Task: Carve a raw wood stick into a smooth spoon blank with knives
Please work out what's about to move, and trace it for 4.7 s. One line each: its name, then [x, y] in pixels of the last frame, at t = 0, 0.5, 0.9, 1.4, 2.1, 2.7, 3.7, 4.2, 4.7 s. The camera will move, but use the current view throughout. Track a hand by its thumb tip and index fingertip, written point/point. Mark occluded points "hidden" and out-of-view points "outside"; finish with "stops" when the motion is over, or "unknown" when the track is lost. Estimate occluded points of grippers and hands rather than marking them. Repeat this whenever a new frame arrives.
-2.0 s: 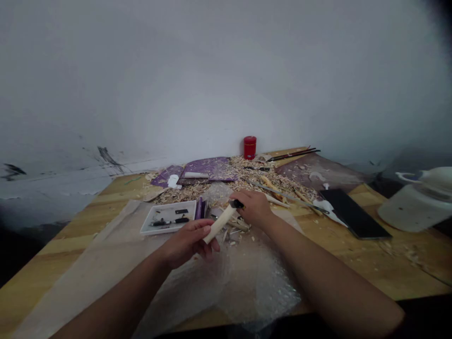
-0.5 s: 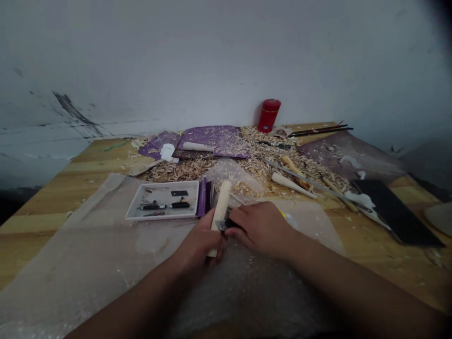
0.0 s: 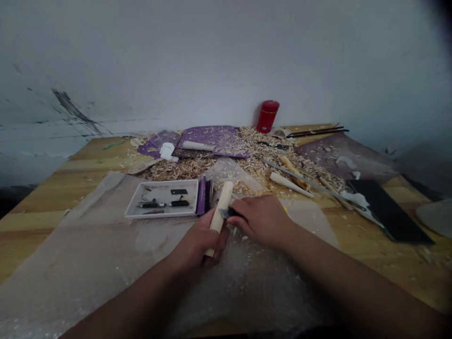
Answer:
pale wood stick: [219, 218] [219, 216] [217, 218] [218, 220] [221, 218] [221, 220] [219, 211] [221, 212] [232, 219]
yellow and black utility knife: [253, 215] [252, 212] [265, 197] [261, 199] [256, 206] [256, 210] [256, 205] [264, 197] [286, 178]
left hand: [224, 244]/[229, 223] [225, 243]/[228, 218] [222, 248]/[225, 225] [224, 255]/[228, 231] [224, 242]/[232, 213] [223, 247]/[232, 224] [220, 234]/[228, 210] [219, 234]/[228, 213] [221, 242]/[232, 221]
right hand: [229, 221]/[238, 213] [228, 219]/[236, 213] [244, 192]/[249, 194] [242, 192]/[248, 191] [232, 214]/[239, 208] [231, 217]/[239, 211] [233, 211]/[241, 207] [241, 196]/[247, 193] [260, 175]/[267, 177]

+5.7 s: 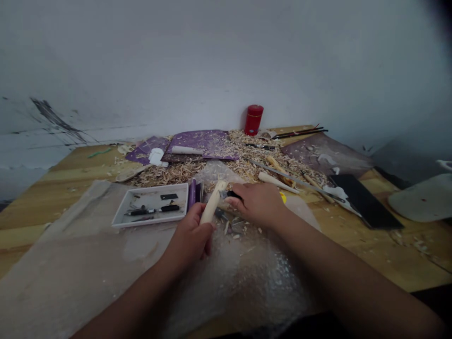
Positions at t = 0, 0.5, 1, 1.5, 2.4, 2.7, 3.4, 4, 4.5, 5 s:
pale wood stick: [210, 210] [214, 209] [210, 208] [213, 210] [222, 216] [210, 211] [193, 200] [176, 197] [178, 212] [175, 212]
yellow and black utility knife: [251, 197] [263, 186] [249, 200] [250, 199] [290, 169] [269, 185] [290, 176] [281, 216] [282, 226] [282, 226]
small wooden-handled carving knife: [234, 209] [234, 209] [234, 209] [234, 209] [234, 209] [234, 209] [234, 209] [234, 209] [226, 208] [230, 197]
left hand: [214, 226]/[215, 215] [216, 227]/[217, 216] [216, 222]/[215, 211] [215, 222]/[214, 211] [224, 229]/[221, 219] [210, 209]/[222, 210] [193, 201]/[207, 202] [175, 195]/[188, 192] [175, 196]/[191, 209] [176, 196]/[195, 205]
right hand: [228, 199]/[235, 194] [244, 179]/[251, 181] [230, 197]/[235, 193] [227, 201]/[233, 198] [260, 165]/[268, 170] [242, 179]/[249, 180] [264, 172]/[267, 173] [271, 208]/[270, 197] [233, 214]/[236, 211] [242, 196]/[244, 197]

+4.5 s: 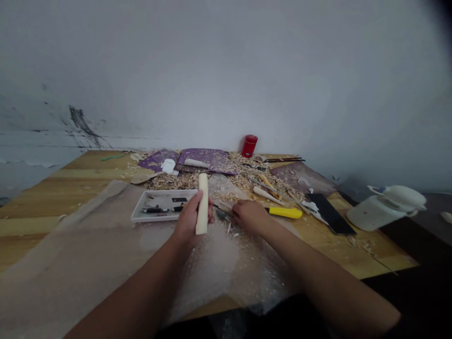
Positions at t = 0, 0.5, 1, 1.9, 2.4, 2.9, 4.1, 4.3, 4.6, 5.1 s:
pale wood stick: [202, 203] [201, 203] [205, 201] [215, 197] [215, 202] [209, 203] [244, 198] [245, 198] [242, 200] [241, 200]
small wooden-handled carving knife: [230, 210] [236, 199] [240, 174] [235, 191] [229, 196] [230, 202] [241, 185] stops
left hand: [201, 192]/[211, 202] [201, 193]/[216, 199] [205, 193]/[205, 199] [215, 198]/[213, 199] [215, 200]/[214, 196] [218, 202]/[218, 202] [227, 209]/[227, 209] [229, 211]/[228, 210] [232, 213]/[228, 215] [227, 209]/[226, 214]
right hand: [235, 216]/[237, 215] [244, 200]/[245, 202] [251, 180]/[248, 174] [235, 198]/[236, 196] [232, 207]/[230, 203] [226, 218]/[224, 208] [251, 189]/[250, 193] [247, 190]/[250, 192] [245, 192]/[248, 195] [246, 193]/[245, 195]

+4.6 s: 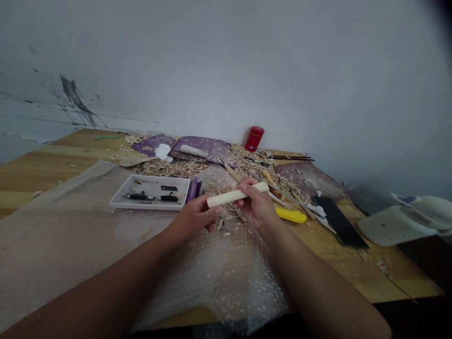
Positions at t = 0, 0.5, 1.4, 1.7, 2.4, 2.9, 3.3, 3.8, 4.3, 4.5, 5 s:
pale wood stick: [237, 195] [235, 194] [236, 196] [241, 194] [242, 193] [238, 196] [236, 198] [227, 193] [214, 190] stops
small wooden-handled carving knife: [235, 176] [233, 177] [227, 185] [227, 183] [225, 183] [227, 176] [227, 175] [231, 176] [230, 176] [226, 179] [226, 180]
left hand: [223, 209]/[219, 210] [218, 203]/[217, 209] [222, 209]/[217, 213] [226, 217]/[221, 217] [223, 212]/[221, 214] [217, 201]/[214, 209] [214, 198]/[213, 203] [206, 191]/[207, 194] [203, 189]/[202, 190] [204, 191]/[205, 187] [212, 201]/[216, 187]
right hand: [241, 186]/[245, 189] [242, 186]/[241, 189] [233, 191]/[232, 195] [239, 187]/[235, 191] [242, 186]/[236, 192] [233, 197]/[230, 193] [229, 202]/[226, 193] [232, 200]/[229, 189] [228, 201]/[228, 192] [224, 206]/[223, 195] [231, 201]/[231, 202]

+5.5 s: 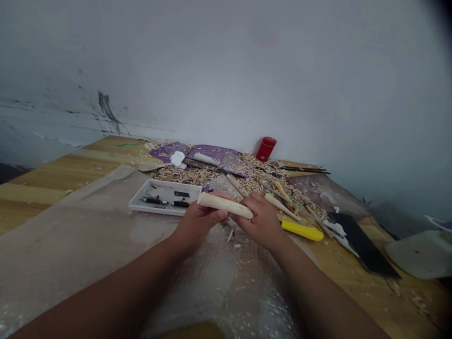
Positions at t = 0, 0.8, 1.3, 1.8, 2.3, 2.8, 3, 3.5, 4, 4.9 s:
pale wood stick: [226, 204] [230, 201] [232, 200] [224, 202] [206, 213] [206, 214] [206, 215] [206, 218] [207, 221] [206, 223]
small wooden-handled carving knife: [239, 189] [249, 182] [256, 182] [235, 193] [238, 200] [229, 208] [228, 209] [227, 212] stops
left hand: [226, 213]/[228, 200] [223, 205]/[220, 197] [214, 196]/[217, 200] [220, 201]/[220, 194] [210, 193]/[212, 201] [212, 194]/[212, 200] [213, 197]/[213, 202] [217, 215]/[211, 203] [221, 213]/[211, 205] [218, 222]/[211, 210]
right hand: [236, 214]/[240, 214] [245, 208]/[247, 208] [244, 206]/[249, 204] [231, 217]/[241, 220] [247, 209]/[240, 188] [237, 221]/[231, 206] [234, 223]/[225, 201] [236, 225]/[222, 204] [230, 231]/[220, 205] [235, 226]/[222, 205]

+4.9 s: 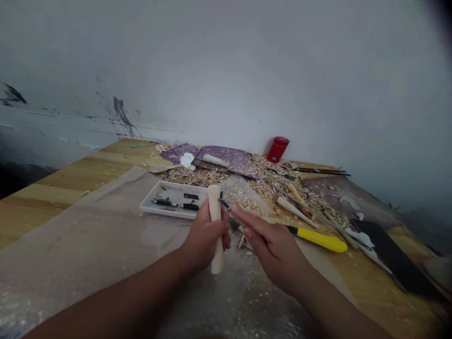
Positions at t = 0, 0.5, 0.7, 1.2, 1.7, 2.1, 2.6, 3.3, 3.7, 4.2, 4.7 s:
pale wood stick: [216, 229] [216, 231] [216, 231] [215, 230] [212, 227] [213, 230] [220, 230] [226, 218] [217, 205] [231, 199] [245, 204]
small wooden-handled carving knife: [239, 219] [232, 222] [231, 221] [243, 216] [241, 219] [243, 217] [249, 208] [264, 198] [249, 207] [282, 196] [290, 193]
left hand: [230, 228]/[222, 214] [230, 228]/[221, 217] [229, 230]/[223, 218] [226, 232]/[225, 215] [225, 228]/[222, 213] [225, 232]/[223, 217] [234, 216]/[233, 217] [224, 199]/[231, 203] [212, 190]/[216, 197] [225, 207]/[223, 192] [231, 214]/[233, 205]
right hand: [248, 233]/[234, 211] [241, 239]/[230, 211] [238, 232]/[228, 208] [251, 229]/[238, 206] [251, 232]/[235, 211] [254, 231]/[239, 209] [251, 223]/[245, 201] [259, 207]/[254, 206] [250, 214]/[241, 216] [273, 204]/[268, 193] [282, 199]/[275, 192]

